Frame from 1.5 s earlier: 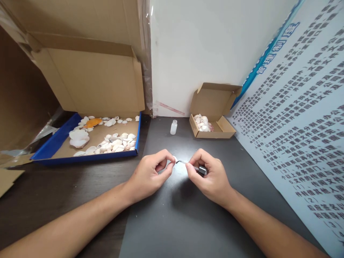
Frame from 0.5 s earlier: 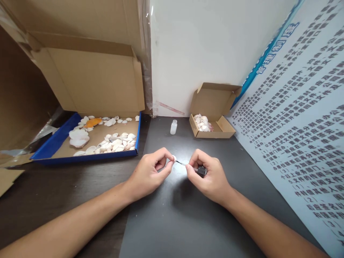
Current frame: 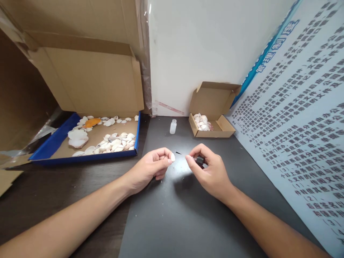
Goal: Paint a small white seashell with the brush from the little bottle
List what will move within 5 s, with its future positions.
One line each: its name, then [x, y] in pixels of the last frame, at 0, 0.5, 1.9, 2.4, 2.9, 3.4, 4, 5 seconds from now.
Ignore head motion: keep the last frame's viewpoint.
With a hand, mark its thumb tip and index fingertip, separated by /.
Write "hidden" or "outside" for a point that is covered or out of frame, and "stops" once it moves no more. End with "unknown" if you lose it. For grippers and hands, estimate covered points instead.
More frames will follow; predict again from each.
small brush with black cap handle: [192, 158] [189, 163] [184, 156] [185, 158] [184, 160] [186, 155] [186, 155] [185, 160]
right hand: [186, 158]/[190, 162] [184, 162]/[188, 165] [180, 153]/[190, 162] [181, 155]/[190, 163] [180, 158]/[190, 165] [181, 154]/[191, 162] [182, 154]/[191, 162] [179, 157]/[189, 165]

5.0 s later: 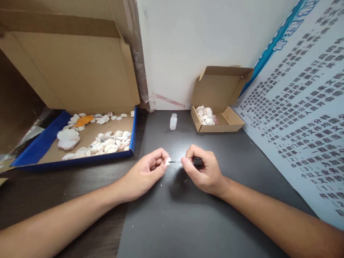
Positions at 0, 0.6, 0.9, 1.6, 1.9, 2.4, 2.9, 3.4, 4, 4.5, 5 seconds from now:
small brush with black cap handle: [187, 162] [185, 168] [187, 158] [187, 159] [185, 169] [187, 163] [187, 160] [187, 160] [190, 162] [188, 158] [184, 160]
right hand: [181, 159]/[192, 168] [178, 167]/[189, 175] [182, 156]/[192, 166] [182, 155]/[192, 166] [179, 166]/[190, 175] [181, 160]/[192, 171] [182, 157]/[193, 168] [183, 157]/[194, 168] [185, 157]/[197, 169] [182, 156]/[193, 165] [178, 158]/[187, 165]

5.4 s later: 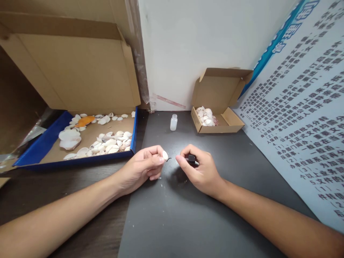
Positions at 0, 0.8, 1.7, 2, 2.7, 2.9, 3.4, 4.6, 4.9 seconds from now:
small brush with black cap handle: [183, 158] [183, 157] [184, 155] [185, 156] [183, 154] [182, 157] [184, 160] [185, 152] [182, 153]
left hand: [168, 158]/[164, 161] [164, 158]/[159, 161] [166, 157]/[162, 159] [168, 156]/[161, 159] [165, 155]/[159, 157] [167, 157]/[161, 159] [170, 160]/[165, 162] [167, 155]/[162, 157] [165, 151]/[162, 155]
right hand: [177, 158]/[184, 165] [178, 157]/[182, 161] [177, 154]/[181, 160] [178, 156]/[183, 161] [176, 155]/[180, 159] [176, 157]/[179, 162] [178, 158]/[182, 163] [179, 152]/[185, 159] [177, 154]/[182, 160]

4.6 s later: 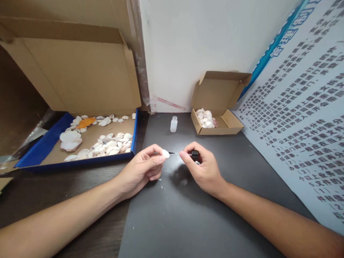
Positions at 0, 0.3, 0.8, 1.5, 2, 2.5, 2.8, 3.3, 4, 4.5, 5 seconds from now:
small white seashell: [166, 154] [163, 152] [166, 154] [166, 155] [164, 154] [165, 156] [165, 157] [170, 161] stops
small brush with black cap handle: [185, 153] [183, 155] [184, 154] [185, 152] [181, 157] [180, 161] [180, 163] [187, 164] [189, 164] [186, 165] [186, 168]
left hand: [167, 156]/[163, 159] [166, 153]/[162, 157] [169, 156]/[163, 159] [169, 156]/[165, 161] [168, 157]/[164, 160] [169, 159]/[165, 160] [168, 160]/[165, 162] [173, 165]/[168, 166] stops
right hand: [180, 154]/[185, 161] [177, 155]/[183, 161] [179, 154]/[184, 161] [180, 154]/[184, 158] [176, 158]/[181, 161] [174, 162]/[178, 164] [174, 163]/[179, 170] [182, 163]/[185, 169] [184, 165]/[187, 172] [182, 167]/[183, 172] [181, 170]/[184, 176]

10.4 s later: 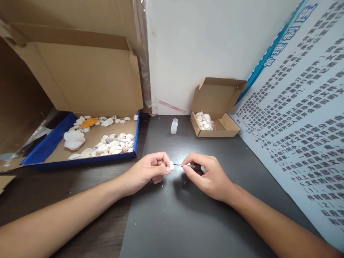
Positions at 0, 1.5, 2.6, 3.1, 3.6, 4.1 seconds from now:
right hand: [185, 167]/[185, 173] [183, 170]/[185, 179] [185, 169]/[186, 177] [185, 166]/[186, 174] [185, 165]/[188, 174] [186, 170]/[191, 180]

